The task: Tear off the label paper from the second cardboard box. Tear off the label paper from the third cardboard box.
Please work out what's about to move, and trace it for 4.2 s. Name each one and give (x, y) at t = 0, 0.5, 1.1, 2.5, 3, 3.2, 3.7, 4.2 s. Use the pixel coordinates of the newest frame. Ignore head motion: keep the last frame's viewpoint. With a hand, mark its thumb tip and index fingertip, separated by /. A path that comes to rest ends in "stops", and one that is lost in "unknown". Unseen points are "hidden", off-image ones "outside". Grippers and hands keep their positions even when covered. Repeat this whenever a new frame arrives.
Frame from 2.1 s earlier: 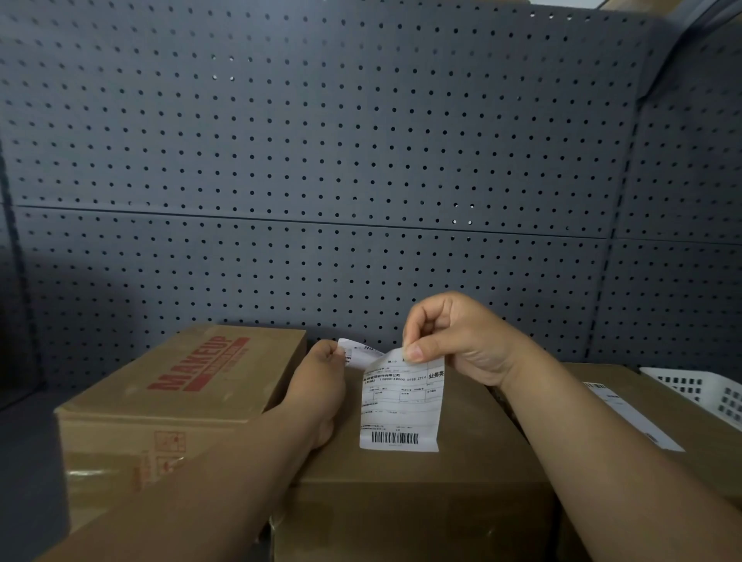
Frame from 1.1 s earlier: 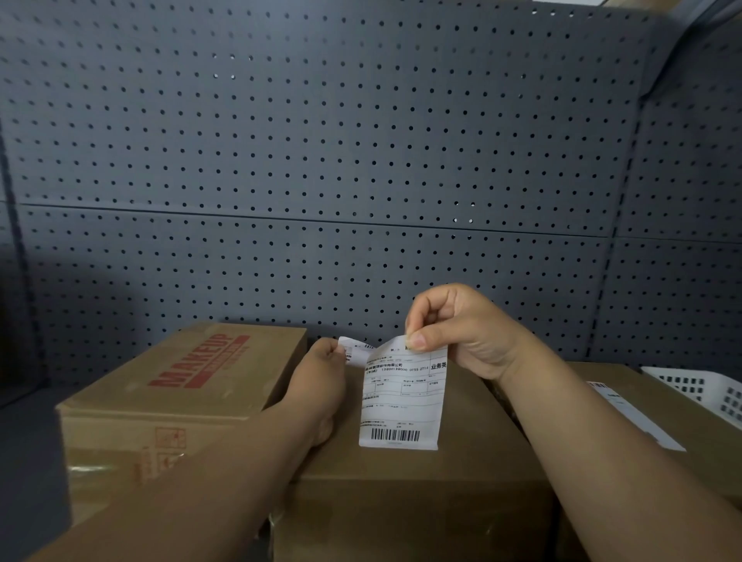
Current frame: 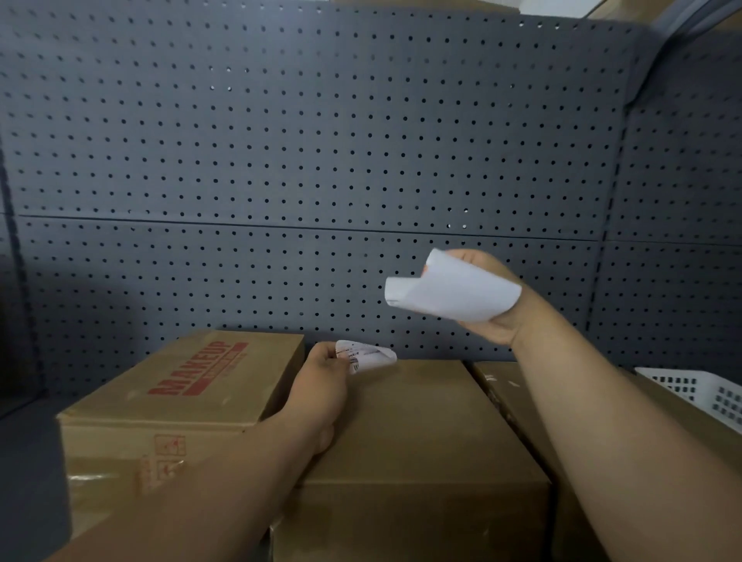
small rolled white label: (364, 356) (360, 340) (376, 295) (400, 286) (481, 272) (517, 285) (532, 313) (526, 328)
white shipping label: (454, 290) (441, 322) (420, 346) (450, 332) (516, 303) (551, 313) (562, 341) (552, 356)
left hand: (343, 357)/(353, 348) (348, 343)/(351, 340) (352, 305)/(366, 304) (395, 309)/(391, 288) (478, 289)/(471, 275) (516, 304)/(510, 292) (536, 337)/(528, 317) (526, 346)/(519, 332)
right hand: (426, 273)/(438, 291) (426, 307)/(424, 313) (412, 327)/(403, 332) (457, 330)/(452, 297) (561, 332)/(551, 313) (577, 355)/(565, 341) (574, 378)/(564, 378) (581, 377)/(583, 387)

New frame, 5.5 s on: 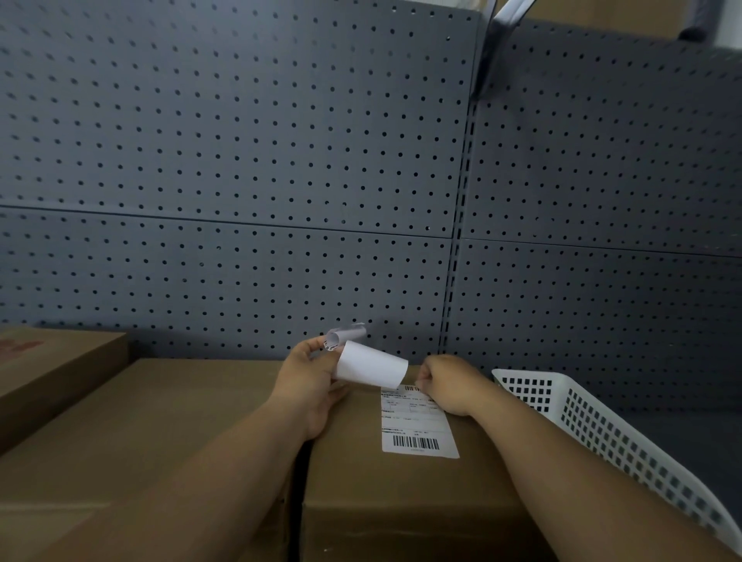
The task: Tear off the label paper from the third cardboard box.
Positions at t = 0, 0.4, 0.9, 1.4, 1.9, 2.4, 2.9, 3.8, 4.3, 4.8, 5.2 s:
small rolled white label: (344, 336) (342, 309) (343, 324) (343, 326) (337, 317) (366, 318) (342, 329) (339, 332) (339, 332) (341, 334) (329, 326)
white shipping label: (371, 365) (370, 338) (365, 356) (358, 353) (356, 354) (369, 355) (362, 359) (362, 361) (364, 362) (360, 363) (357, 345)
left hand: (341, 341)/(338, 337) (341, 316)/(339, 315) (337, 329)/(337, 327) (330, 324)/(344, 330) (335, 323)/(330, 315) (362, 333)/(359, 312) (335, 329)/(333, 328) (330, 331)/(328, 330) (329, 332)/(327, 329) (329, 333)/(326, 330) (323, 330)/(319, 325)
right hand: (420, 378)/(422, 385) (398, 377)/(390, 368) (391, 376)/(390, 376) (388, 376)/(386, 375) (387, 378)/(386, 377) (392, 376)/(391, 378) (396, 374)/(393, 377) (395, 379)/(391, 378) (393, 380)/(393, 380) (382, 367)/(388, 376) (386, 371)/(382, 365)

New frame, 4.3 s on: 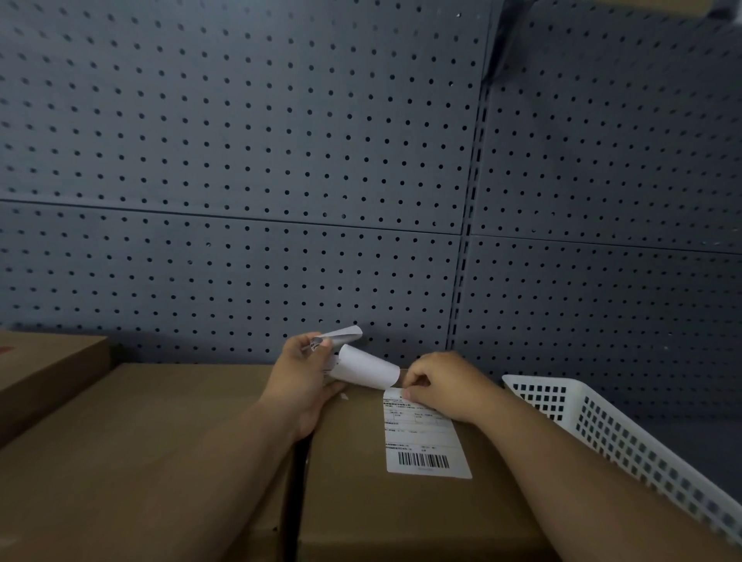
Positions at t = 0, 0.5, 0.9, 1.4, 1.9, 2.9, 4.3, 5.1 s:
small rolled white label: (339, 336) (340, 338) (328, 330) (332, 334) (335, 342) (323, 324) (337, 325) (338, 327)
white shipping label: (365, 369) (361, 369) (358, 351) (360, 357) (364, 368) (358, 347) (372, 343) (371, 345)
left hand: (328, 336)/(326, 333) (328, 337)/(325, 333) (322, 334)/(317, 328) (326, 336)/(320, 328) (331, 340)/(322, 333) (340, 342)/(310, 314) (352, 336)/(328, 322) (351, 338)/(328, 322)
right hand: (397, 388)/(397, 388) (385, 374)/(392, 385) (389, 379)/(385, 372) (412, 384)/(412, 393) (410, 381)/(408, 391) (409, 381)/(408, 387) (407, 386)/(410, 394) (408, 401)/(410, 405)

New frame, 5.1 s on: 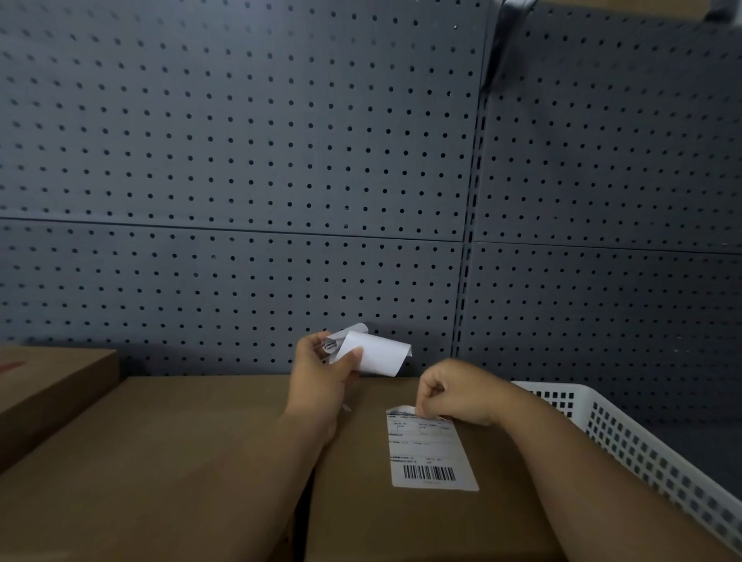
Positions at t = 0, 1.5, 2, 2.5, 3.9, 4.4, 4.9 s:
small rolled white label: (342, 336) (340, 336) (339, 337) (338, 337) (343, 355) stops
white shipping label: (376, 353) (374, 355) (374, 353) (374, 354) (386, 369) stops
white shipping label: (429, 450) (430, 450) (432, 450) (433, 450) (435, 461) (437, 469) (451, 461)
left hand: (356, 347)/(332, 331) (356, 348)/(332, 335) (355, 347)/(333, 335) (356, 346)/(332, 336) (367, 360)/(341, 348) stops
right hand: (414, 410)/(416, 414) (423, 420)/(422, 423) (432, 428)/(431, 424) (434, 433)/(441, 430) (445, 445)/(454, 445) (458, 462)/(463, 453) (480, 454)/(474, 440)

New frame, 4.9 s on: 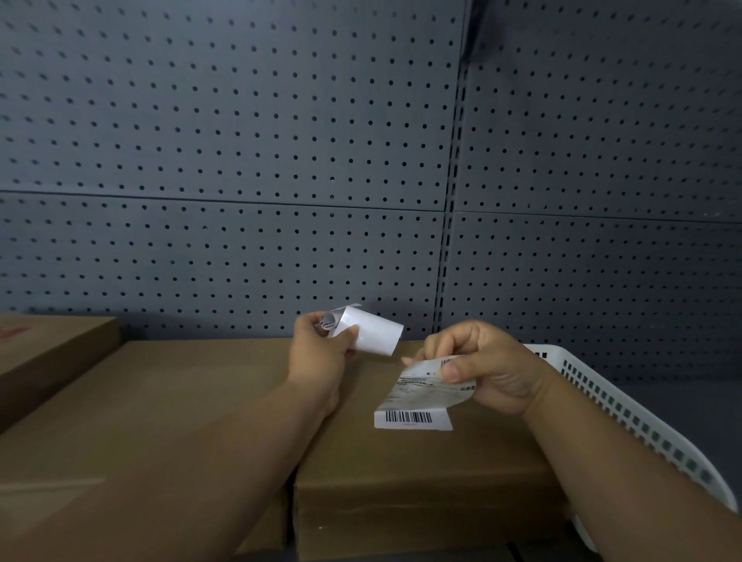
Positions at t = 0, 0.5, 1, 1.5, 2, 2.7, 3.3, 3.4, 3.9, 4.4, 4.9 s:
small rolled white label: (333, 316) (335, 317) (342, 319) (341, 319) (341, 319) (341, 320) (341, 319) (342, 318) (344, 319) (348, 319) (366, 304)
white shipping label: (370, 330) (372, 332) (379, 338) (377, 338) (376, 336) (377, 337) (378, 336) (378, 336) (381, 336) (384, 336) (403, 326)
white shipping label: (421, 394) (419, 387) (428, 394) (431, 392) (436, 386) (461, 328) (450, 333) (451, 336) (457, 328) (504, 317) (520, 316)
left hand: (353, 322)/(330, 310) (352, 322)/(330, 309) (360, 327)/(341, 312) (359, 328)/(342, 314) (359, 327)/(340, 312) (360, 329)/(342, 313) (360, 328)/(341, 312) (360, 328)/(341, 312) (364, 327)/(343, 311) (365, 327)/(346, 309) (383, 316)/(364, 297)
right hand: (444, 385)/(442, 377) (429, 357)/(431, 350) (452, 368)/(433, 355) (457, 360)/(444, 352) (471, 346)/(456, 337) (449, 328)/(445, 303) (439, 329)/(448, 291) (444, 322)/(450, 293) (459, 308)/(452, 300) (505, 297)/(503, 296) (526, 296)/(516, 281)

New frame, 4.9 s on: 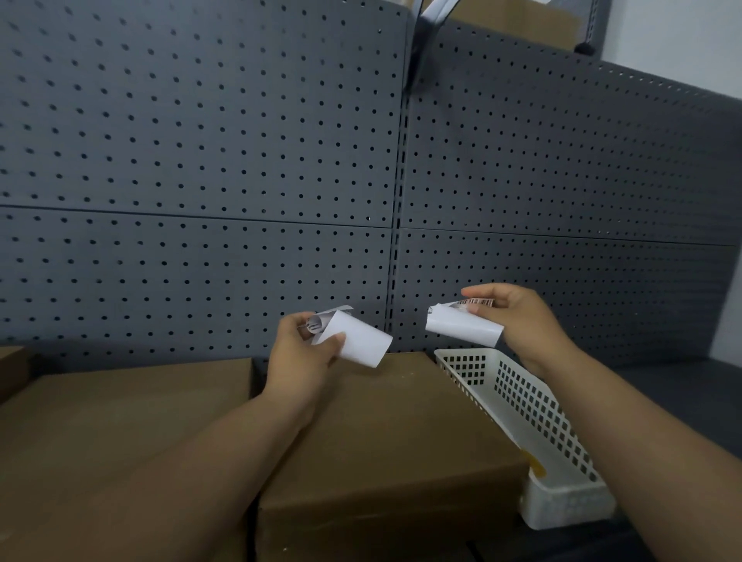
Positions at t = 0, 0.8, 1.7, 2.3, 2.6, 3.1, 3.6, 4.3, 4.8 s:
small rolled white label: (321, 319) (320, 297) (311, 280) (326, 277) (327, 279) (344, 271) (338, 273) (329, 274) (336, 277)
white shipping label: (358, 338) (365, 309) (358, 287) (372, 285) (374, 290) (369, 299) (362, 297) (359, 285) (363, 289)
white shipping label: (464, 323) (451, 295) (460, 296) (435, 315) (413, 323) (425, 346) (421, 328) (411, 328) (401, 315)
left hand: (338, 330)/(318, 312) (342, 300)/(319, 289) (337, 281)/(307, 275) (353, 284)/(332, 271) (340, 274)/(336, 275) (328, 271)/(332, 277) (340, 286)/(330, 273) (335, 290)/(323, 266) (346, 296)/(340, 274)
right hand: (468, 305)/(459, 292) (456, 279)/(458, 278) (466, 268)/(467, 266) (429, 291)/(429, 292) (408, 296)/(407, 295) (411, 313)/(412, 309) (418, 296)/(420, 286) (402, 295)/(409, 293) (397, 284)/(405, 282)

